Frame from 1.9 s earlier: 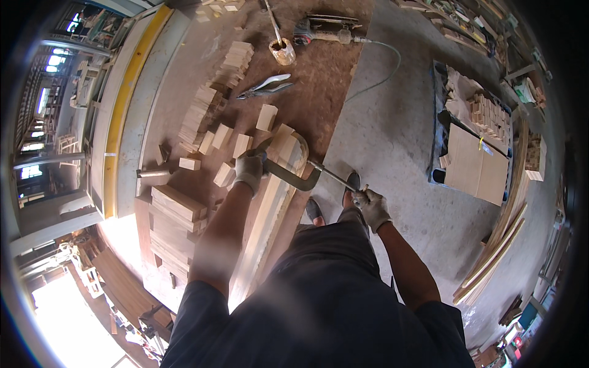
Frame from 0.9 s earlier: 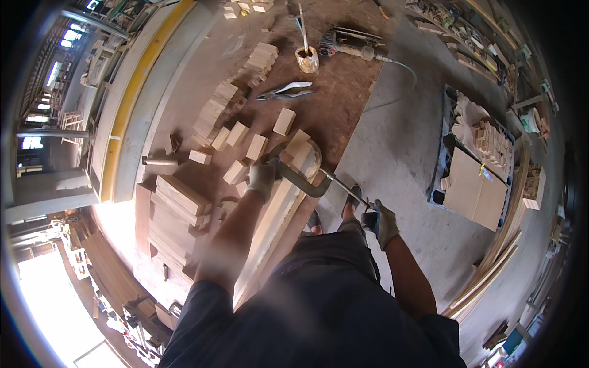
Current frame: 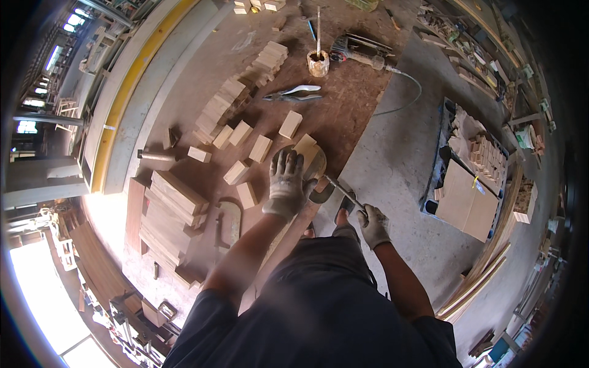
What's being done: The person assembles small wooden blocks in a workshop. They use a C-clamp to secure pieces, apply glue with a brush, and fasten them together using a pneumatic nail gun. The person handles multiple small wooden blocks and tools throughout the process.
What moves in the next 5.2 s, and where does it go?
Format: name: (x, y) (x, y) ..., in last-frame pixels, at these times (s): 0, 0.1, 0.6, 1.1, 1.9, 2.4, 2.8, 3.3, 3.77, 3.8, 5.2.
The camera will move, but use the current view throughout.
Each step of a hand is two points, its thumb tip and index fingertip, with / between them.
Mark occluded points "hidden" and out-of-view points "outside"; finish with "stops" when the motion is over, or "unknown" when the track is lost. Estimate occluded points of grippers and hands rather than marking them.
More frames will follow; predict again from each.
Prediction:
metal C-clamp: (316, 194) (317, 195) (319, 195) (320, 196) (297, 183) stops
left hand: (314, 182)/(300, 157) (319, 180)/(306, 152) (317, 181)/(307, 154) (317, 180)/(307, 153) (303, 215)/(283, 191) (299, 216)/(270, 194) (300, 220)/(271, 196) (302, 219)/(272, 196) stops
right hand: (359, 214)/(364, 209) (358, 214)/(364, 209) (358, 212)/(364, 217) (361, 209)/(359, 218) (390, 227)/(390, 228) (384, 178)/(388, 173) (335, 152)/(337, 141) (313, 156)/(323, 144) (316, 150)/(328, 147) (316, 149)/(328, 147) (328, 153)/(338, 156)

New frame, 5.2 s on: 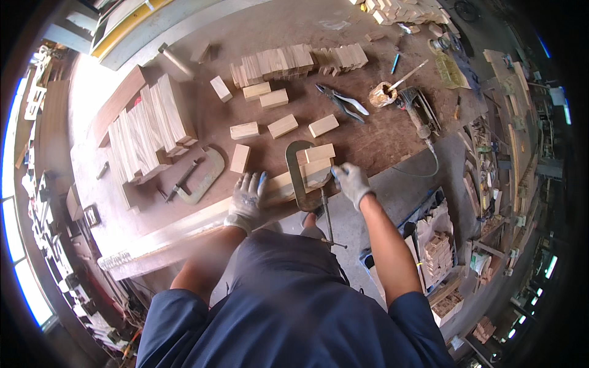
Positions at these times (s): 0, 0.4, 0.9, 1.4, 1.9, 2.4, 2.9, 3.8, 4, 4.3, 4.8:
metal C-clamp: (296, 178) (296, 178) (298, 182) (296, 184) (301, 180) (252, 191) (205, 177) stops
small wooden block: (319, 153) (319, 153) (319, 153) (319, 153) (319, 153) (319, 153) (326, 151) (320, 145) (323, 145) (323, 141) (332, 142)
long wooden glue brush: (408, 75) (408, 75) (408, 75) (408, 75) (408, 75) (408, 75) (408, 75) (407, 73) (407, 84) (411, 88) (410, 89)
left hand: (277, 210)/(264, 173) (281, 202)/(268, 171) (294, 156)/(292, 154) (290, 156)/(290, 155) (298, 151)/(299, 151) (231, 174)/(237, 175) (218, 196)/(215, 195) (323, 164)/(318, 146) (325, 160)/(320, 147) (327, 156)/(321, 144) (327, 130)/(330, 135)
right hand: (333, 169)/(337, 177) (355, 232)/(340, 249) (334, 232)/(314, 243) (323, 237)/(319, 240) (335, 237)/(329, 234) (336, 203)/(333, 199) (308, 161)/(308, 153) (393, 78)/(399, 82) (394, 83)/(397, 88) (399, 88)/(396, 91) (397, 90)/(394, 95)

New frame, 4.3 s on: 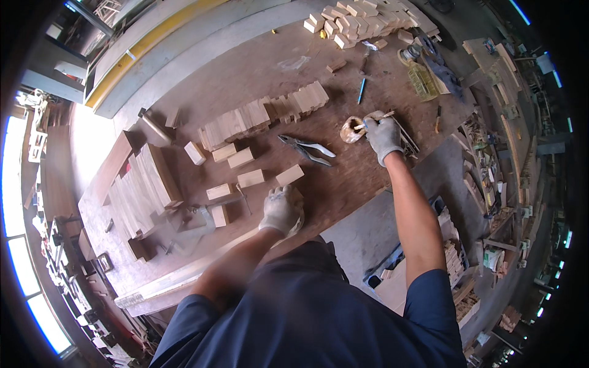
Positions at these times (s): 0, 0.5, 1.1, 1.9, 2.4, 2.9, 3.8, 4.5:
small wooden block: (292, 190) (293, 197) (294, 191) (301, 172) (309, 162) (320, 163) (314, 162) (312, 166)
long wooden glue brush: (374, 121) (372, 124) (359, 139) (381, 147) (376, 157) (373, 167) (360, 189) (361, 183)
glue-crusted pot: (352, 130) (348, 133) (336, 145) stops
left hand: (299, 203)/(292, 191) (289, 184)/(295, 187) (287, 181)/(302, 180) (293, 173)/(301, 169) (300, 158)/(309, 158) (310, 157)/(321, 156) (305, 157)/(317, 156) (303, 162)/(317, 161)
right hand: (364, 120)/(363, 123) (362, 123)/(361, 128) (351, 138)/(350, 142) (390, 142)/(384, 142) (384, 153)/(379, 152) (389, 165)/(383, 163) (370, 192)/(365, 189) (371, 191)/(366, 185)

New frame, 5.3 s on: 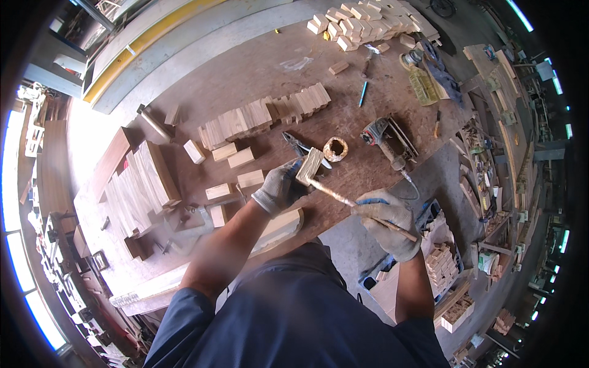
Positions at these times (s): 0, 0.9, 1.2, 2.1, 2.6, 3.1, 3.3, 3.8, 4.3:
long wooden glue brush: (362, 209) (359, 146) (372, 147) (369, 180) (380, 171) (372, 172) (376, 163) (356, 195) (366, 181)
left hand: (301, 162)/(316, 161) (296, 165)/(310, 164) (289, 162)/(304, 162) (299, 161)/(313, 159) (298, 161)/(314, 159) stops
right hand: (368, 218)/(360, 210) (349, 145)/(349, 146) (372, 141)/(367, 143) (379, 183)/(372, 183) (390, 169)/(381, 167) (386, 172)/(378, 166) (384, 166)/(377, 161) (370, 195)/(363, 191) (375, 188)/(372, 179)

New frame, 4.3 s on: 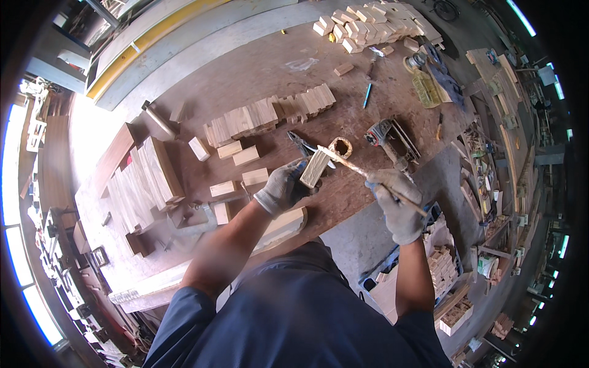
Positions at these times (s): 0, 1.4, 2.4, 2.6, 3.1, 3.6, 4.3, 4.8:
small wooden block: (315, 168) (278, 202) (261, 209) (253, 217) (248, 228) (253, 233) (228, 233) (269, 214)
long wooden glue brush: (373, 178) (363, 139) (363, 130) stops
long wooden plank with rounded end: (181, 271) (181, 271) (168, 274) (152, 288) (151, 290) (161, 288) (166, 259) (195, 248)
left hand: (305, 164)/(322, 161) (282, 199)/(285, 191) (255, 210)/(255, 199) (248, 216)/(248, 203) (241, 231)/(242, 216) (248, 237)/(249, 225) (224, 235)/(225, 225) (267, 219)/(261, 198)
right hand: (379, 187)/(376, 179) (355, 136)/(357, 141) (301, 227)/(292, 211) (305, 227)/(294, 209) (309, 199)/(301, 183) (325, 205)/(323, 192) (302, 202)/(296, 195) (300, 210)/(301, 195)

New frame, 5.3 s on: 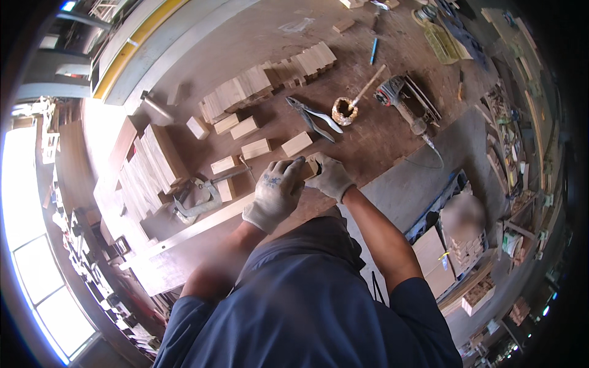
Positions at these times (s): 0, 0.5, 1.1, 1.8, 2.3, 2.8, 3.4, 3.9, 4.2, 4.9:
long wooden plank with rounded end: (212, 222) (212, 222) (213, 219) (212, 220) (212, 219) (213, 219) (208, 223) (206, 225) (220, 217) (224, 221)
left hand: (300, 184)/(303, 159) (300, 178)/(304, 155) (305, 180)/(308, 156) (300, 186)/(299, 159) (300, 182)/(300, 159) (300, 182)/(301, 159) (276, 205)/(259, 178) (297, 196)/(284, 167) (304, 179)/(304, 153) (307, 185)/(308, 161)

